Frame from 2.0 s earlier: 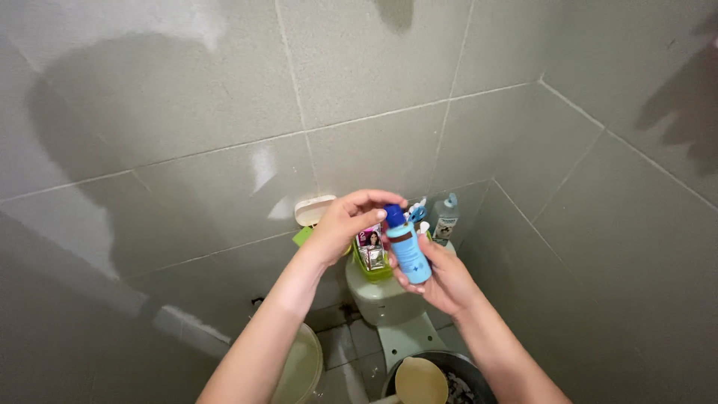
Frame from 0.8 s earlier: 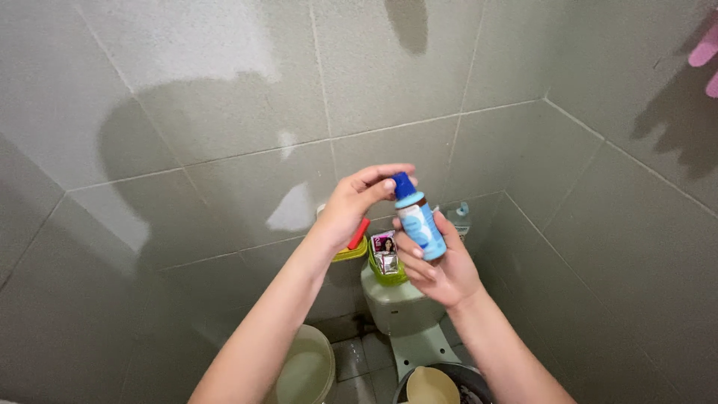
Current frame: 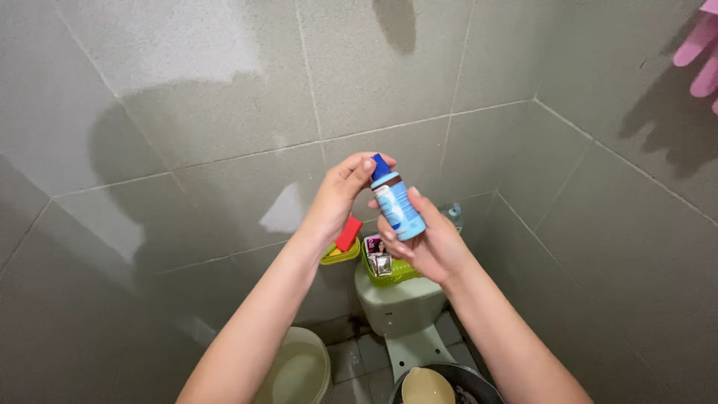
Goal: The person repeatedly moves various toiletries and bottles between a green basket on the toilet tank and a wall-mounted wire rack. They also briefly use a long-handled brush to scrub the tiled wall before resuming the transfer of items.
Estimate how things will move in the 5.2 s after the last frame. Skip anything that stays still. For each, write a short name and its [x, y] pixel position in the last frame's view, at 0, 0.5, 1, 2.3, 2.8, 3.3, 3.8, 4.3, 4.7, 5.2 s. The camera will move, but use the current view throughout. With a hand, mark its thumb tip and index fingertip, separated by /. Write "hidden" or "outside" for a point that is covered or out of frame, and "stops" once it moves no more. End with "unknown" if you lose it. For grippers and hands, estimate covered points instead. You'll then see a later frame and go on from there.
light blue bottle with dark blue cap: [396, 202] [393, 160] outside outside outside outside outside outside outside outside
left hand: [371, 164]/[388, 166] [366, 115]/[379, 124] outside outside outside outside outside outside outside outside
right hand: [412, 192]/[376, 206] [406, 134]/[366, 157] outside outside outside outside outside outside outside outside

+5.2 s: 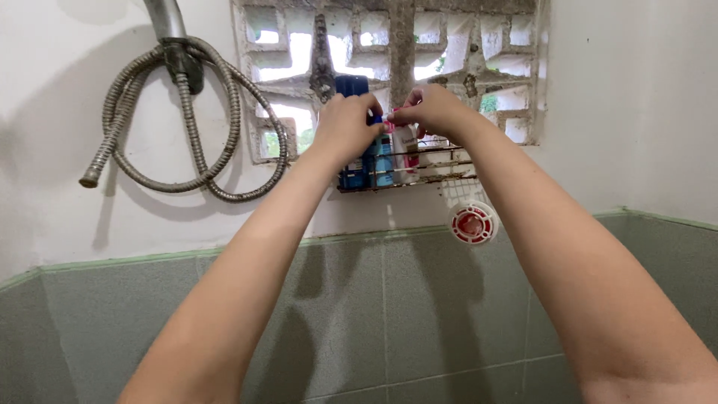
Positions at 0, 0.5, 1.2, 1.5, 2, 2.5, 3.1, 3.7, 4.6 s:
large dark blue Nizoral shampoo bottle: [351, 123] [351, 123] [351, 123] [351, 123] [346, 138] [343, 121] [346, 110] [390, 48] [428, 111]
white bottle with pink cap: [405, 148] [403, 148] [405, 152] [404, 147] [410, 148] [409, 152] [412, 150] [388, 162] [388, 162]
left hand: [383, 128]/[377, 114] [379, 126]/[383, 117] [380, 128]/[390, 125] [370, 105]/[378, 99] [350, 120]/[343, 116] [350, 109]/[347, 100] [351, 92]/[347, 85] [397, 34]/[381, 16] [415, 100]/[410, 88]
right hand: [389, 118]/[406, 117] [393, 127]/[405, 120] [398, 130]/[406, 128] [397, 124]/[412, 125] [400, 124]/[412, 114] [400, 141]/[409, 128] [415, 135]/[416, 132] [412, 91]/[426, 58] [430, 126]/[434, 101]

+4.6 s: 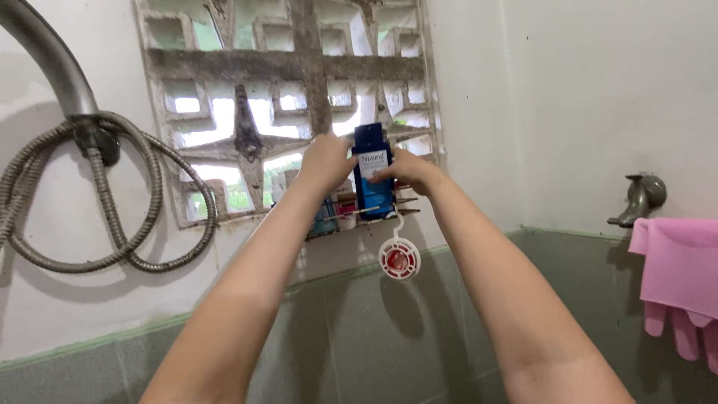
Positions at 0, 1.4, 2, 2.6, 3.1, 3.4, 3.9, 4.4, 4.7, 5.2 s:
light blue bottle with dark blue cap: [325, 217] [319, 214] [314, 212] [313, 216] [317, 219] [316, 224] [317, 229] [315, 231] stops
large dark blue Nizoral shampoo bottle: [374, 173] [354, 202] stops
small blue spray bottle with white top: [300, 220] [300, 220] [300, 220] [300, 220] [300, 220] [302, 224] [304, 228] [296, 231] [297, 229] [293, 234]
pale toiletry tube with pink label: hidden [305, 194] [303, 195] [298, 195] [291, 202] hidden hidden hidden hidden hidden
left hand: [356, 160]/[350, 150] [306, 179]/[313, 174] [309, 180]/[316, 171] [291, 188]/[304, 177] [284, 156]/[286, 160] [310, 191]/[300, 190] [315, 201]/[302, 199] [300, 195]/[295, 192] [294, 191]/[294, 191] [290, 186]/[296, 189]
right hand: [372, 181]/[371, 159] [302, 182]/[306, 176] [312, 183]/[308, 178] [313, 184]/[308, 179] [314, 186]/[309, 180] [314, 190]/[311, 185] [317, 195]/[313, 188] [312, 192]/[312, 188] [310, 193]/[311, 189] [340, 177]/[338, 177]

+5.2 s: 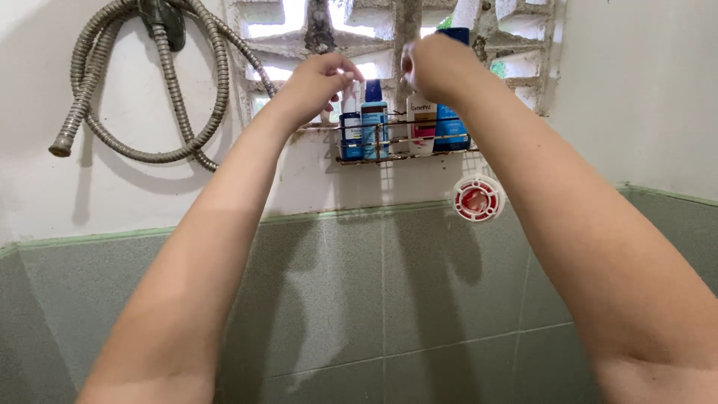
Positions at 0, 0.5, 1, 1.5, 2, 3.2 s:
large dark blue Nizoral shampoo bottle: [452, 95] [452, 95] [452, 95] [452, 95] [441, 93] [477, 96]
white bottle with pink cap: [422, 118] [395, 109] [394, 105] [377, 103] [362, 103] [362, 103]
left hand: [350, 77]/[356, 82] [330, 90]/[326, 82] [347, 98]/[342, 91] [326, 80]/[323, 66] [426, 109]/[423, 83] [463, 111]/[453, 123]
right hand: [411, 74]/[410, 73] [386, 74]/[386, 74] [382, 76]/[383, 80] [425, 36]/[414, 36] [450, 100]/[461, 81] [476, 114]/[487, 99]

